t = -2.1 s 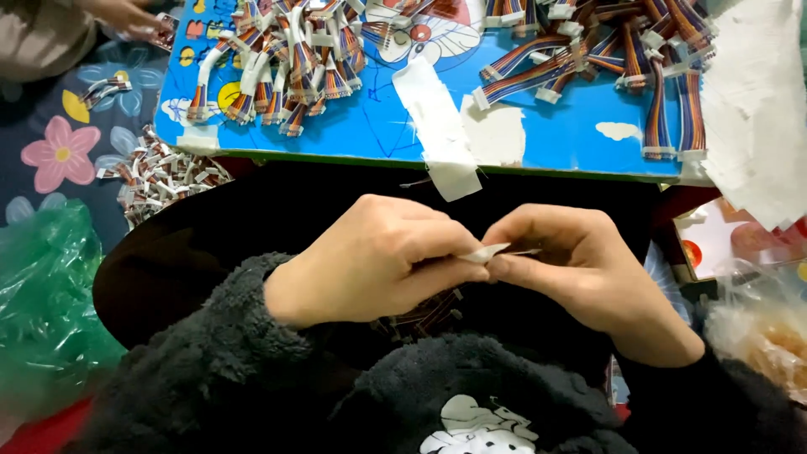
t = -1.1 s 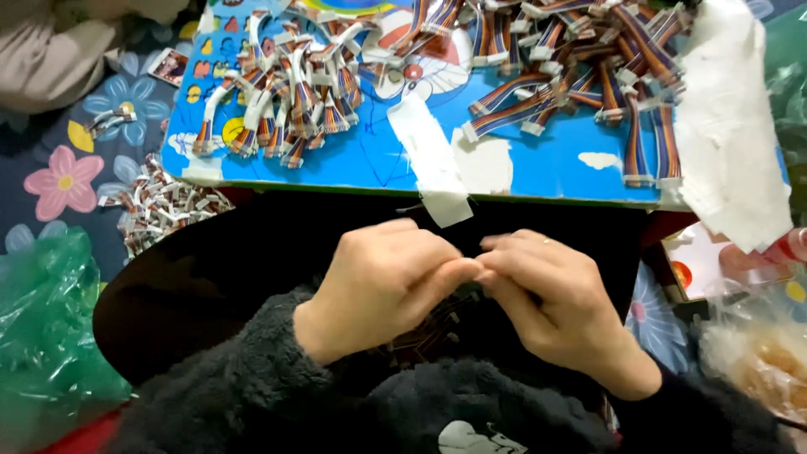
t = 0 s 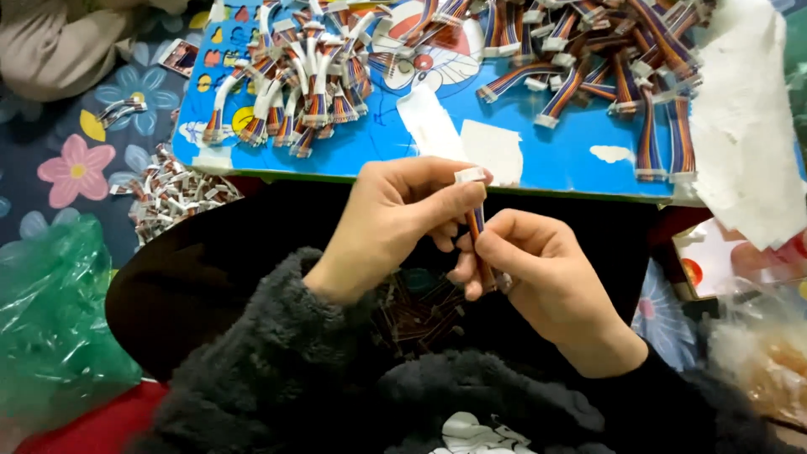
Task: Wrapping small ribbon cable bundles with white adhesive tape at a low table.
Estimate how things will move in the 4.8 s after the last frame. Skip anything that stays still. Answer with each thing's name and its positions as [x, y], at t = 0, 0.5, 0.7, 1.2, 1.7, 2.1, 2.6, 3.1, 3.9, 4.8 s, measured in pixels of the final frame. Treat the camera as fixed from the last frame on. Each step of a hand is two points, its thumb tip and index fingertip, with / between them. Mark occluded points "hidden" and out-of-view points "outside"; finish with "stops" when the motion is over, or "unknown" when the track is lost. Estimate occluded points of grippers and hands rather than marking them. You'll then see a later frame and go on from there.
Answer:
multicolored ribbon cable: [478, 230] [503, 235] [512, 233] [516, 233] [529, 222] [528, 219] [533, 221] [509, 228] [504, 245] [510, 276]
piece of white tape: hidden hidden hidden hidden hidden [468, 204] [490, 252] [441, 263] [500, 259] [507, 274]
left hand: [473, 193]/[488, 181] [457, 202]/[456, 198] [458, 176]/[456, 175] [463, 183]/[459, 171] [469, 228]/[464, 218] [463, 201]/[466, 200] [511, 265]/[488, 171] [444, 265]/[442, 267] [518, 254]/[499, 270] [499, 295]/[489, 290]
right hand: [489, 239]/[480, 254] [515, 246]/[495, 248] [521, 244]/[505, 241] [528, 243]/[512, 243] [539, 231]/[518, 229] [538, 229]/[517, 229] [541, 239]/[524, 238] [519, 243]/[496, 236] [514, 265]/[500, 248] [512, 298]/[531, 289]

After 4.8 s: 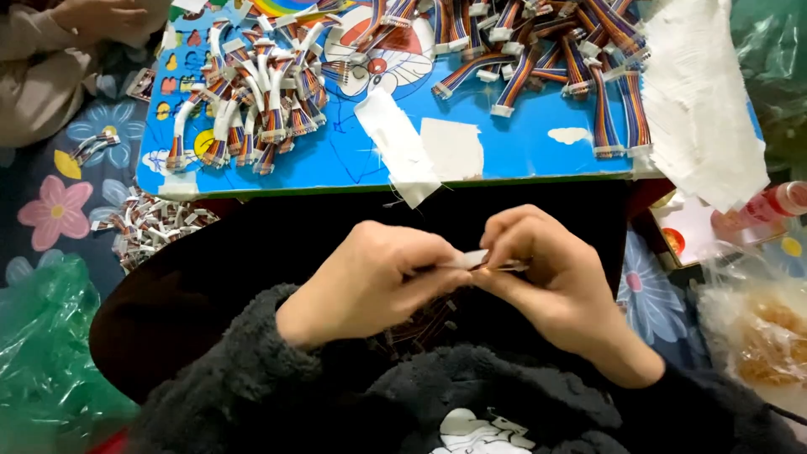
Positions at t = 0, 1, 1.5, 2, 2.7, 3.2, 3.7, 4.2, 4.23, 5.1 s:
multicolored ribbon cable: [473, 261] [462, 267] [436, 229] hidden hidden hidden hidden hidden hidden hidden
multicolored ribbon cable: [514, 84] [514, 84] [514, 84] [526, 100] [450, 212] [453, 234] [494, 200] [497, 189] [497, 189] [490, 218]
piece of white tape: [469, 260] [462, 267] [430, 221] hidden hidden hidden hidden hidden hidden hidden
left hand: [460, 281]/[450, 276] [453, 260]/[441, 260] [429, 232]/[437, 232] [395, 139]/[394, 80] [421, 192]/[420, 190] [445, 257]/[452, 241] [403, 128]/[406, 132] [401, 139]/[397, 136] [402, 138]/[398, 136] [446, 250]/[435, 172]
right hand: [480, 284]/[496, 273] [478, 276]/[472, 259] [475, 237]/[453, 236] [525, 89]/[503, 67] [471, 215]/[449, 254] [473, 253]/[450, 256] [510, 212]/[488, 213] [511, 202]/[489, 203] [511, 202]/[489, 203] [507, 229]/[483, 228]

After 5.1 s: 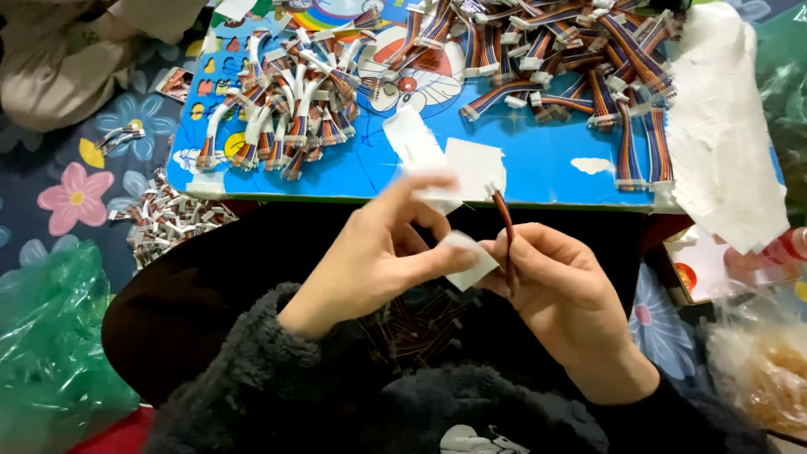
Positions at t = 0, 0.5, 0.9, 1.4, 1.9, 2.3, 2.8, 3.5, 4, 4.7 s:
multicolored ribbon cable: [508, 235] [469, 240] [469, 256] [486, 280] [472, 275] [483, 283] [381, 195] hidden hidden hidden
multicolored ribbon cable: [628, 148] [628, 148] [628, 148] [628, 148] [628, 148] [628, 148] [628, 148] [603, 142] [602, 131] [495, 268]
piece of white tape: [468, 261] [462, 253] [469, 257] [482, 282] [470, 275] [483, 284] hidden hidden hidden hidden
left hand: [465, 264]/[457, 187] [474, 246]/[455, 263] [448, 234]/[452, 254] [472, 303]/[455, 304] [466, 283]/[463, 272] [471, 280]/[475, 272] [385, 176]/[365, 201] [462, 214]/[454, 209] [482, 235]/[475, 234] [488, 264]/[484, 275]
right hand: [524, 246]/[500, 244] [487, 270]/[468, 250] [487, 287]/[491, 274] [495, 302]/[484, 254] [500, 287]/[485, 274] [497, 297]/[482, 286] [532, 210]/[534, 205] [606, 134]/[629, 142] [590, 143]/[614, 145] [506, 284]/[488, 297]

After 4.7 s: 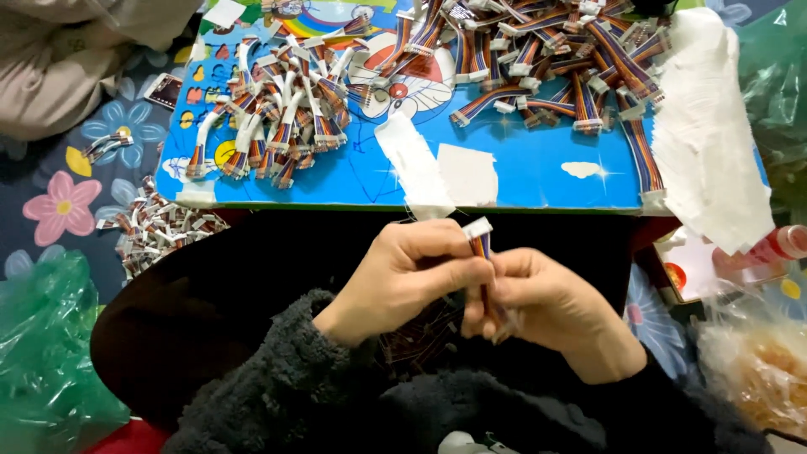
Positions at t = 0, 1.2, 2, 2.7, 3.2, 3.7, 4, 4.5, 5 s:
multicolored ribbon cable: [489, 277] [513, 224] [464, 248] [463, 266] [478, 278] [469, 274] [480, 282] [256, 27] hidden
piece of white tape: hidden [443, 269] [460, 257] [458, 260] [473, 280] [464, 275] hidden hidden hidden
left hand: [481, 271]/[477, 282] [434, 248]/[429, 243] [469, 249]/[456, 265] [455, 282]/[456, 287] [450, 293]/[457, 286] [459, 272]/[450, 268] [462, 274]/[435, 282] [315, 51]/[242, 79] [477, 193]/[491, 173]
right hand: [499, 289]/[481, 302] [522, 230]/[498, 223] [476, 262]/[459, 241] [475, 289]/[471, 282] [485, 285]/[476, 281] [481, 283]/[473, 268] [481, 292]/[476, 275] [578, 111]/[595, 98] [515, 245]/[499, 217]

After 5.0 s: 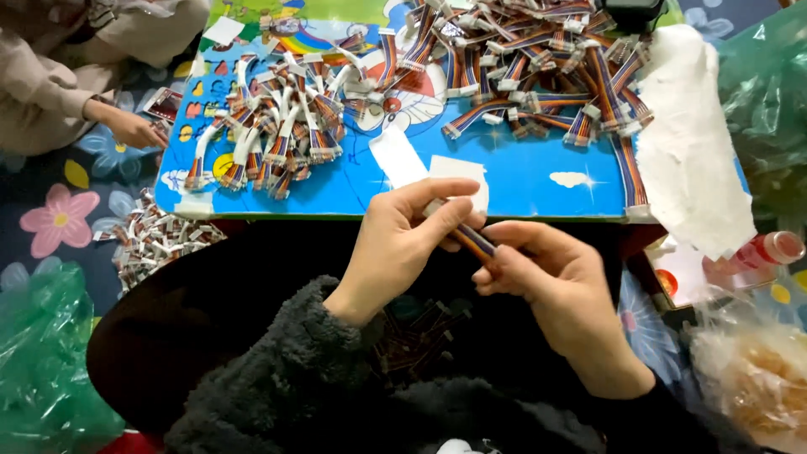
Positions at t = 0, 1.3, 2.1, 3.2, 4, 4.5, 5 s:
multicolored ribbon cable: [469, 236] [451, 212] [485, 120] [459, 136] [436, 141] [452, 154] [458, 160]
ribbon cable with white tape: hidden hidden hidden hidden [265, 35] [63, 31] [73, 42]
left hand: [465, 208]/[478, 189] [276, 228]/[281, 215] [164, 180]/[153, 192] [253, 128]/[244, 100] [258, 50]/[265, 72] [56, 55]/[75, 59] [66, 63]/[84, 65]
right hand: [504, 258]/[489, 231] [466, 229]/[442, 228] [487, 133]/[476, 144] [464, 151]/[449, 156] [443, 160]/[428, 159] [462, 175]/[454, 168] [466, 180]/[456, 182]

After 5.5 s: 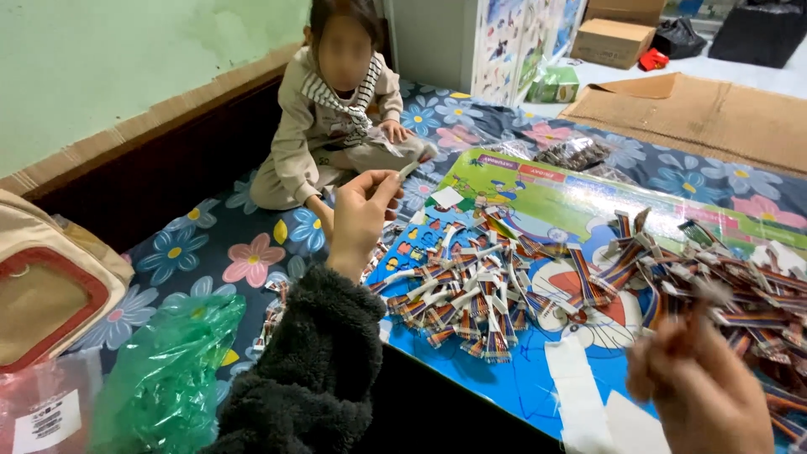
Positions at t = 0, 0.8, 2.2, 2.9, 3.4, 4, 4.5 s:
multicolored ribbon cable: [694, 325] [560, 225] [591, 211] [549, 226] [545, 230] [575, 213] [574, 210]
ribbon cable with white tape: [406, 172] [513, 232] hidden hidden hidden hidden hidden
bunch of white-taped ribbon cables: [464, 290] [464, 290] [464, 290] [464, 259] [363, 205] [373, 273] [373, 273]
small clump of taped ribbon cables: hidden hidden hidden hidden [486, 205] [510, 199] hidden
left hand: [393, 177]/[403, 179] [498, 239]/[502, 228] [414, 221]/[399, 234] [483, 287]/[471, 233] [368, 227]/[348, 190] [536, 224]/[523, 202] [331, 248]/[334, 224]
right hand: [660, 363]/[661, 345] [514, 238]/[518, 222] [580, 216]/[562, 223] [549, 234]/[532, 235] [551, 237]/[532, 232] [563, 223]/[548, 220] [561, 222]/[546, 215]

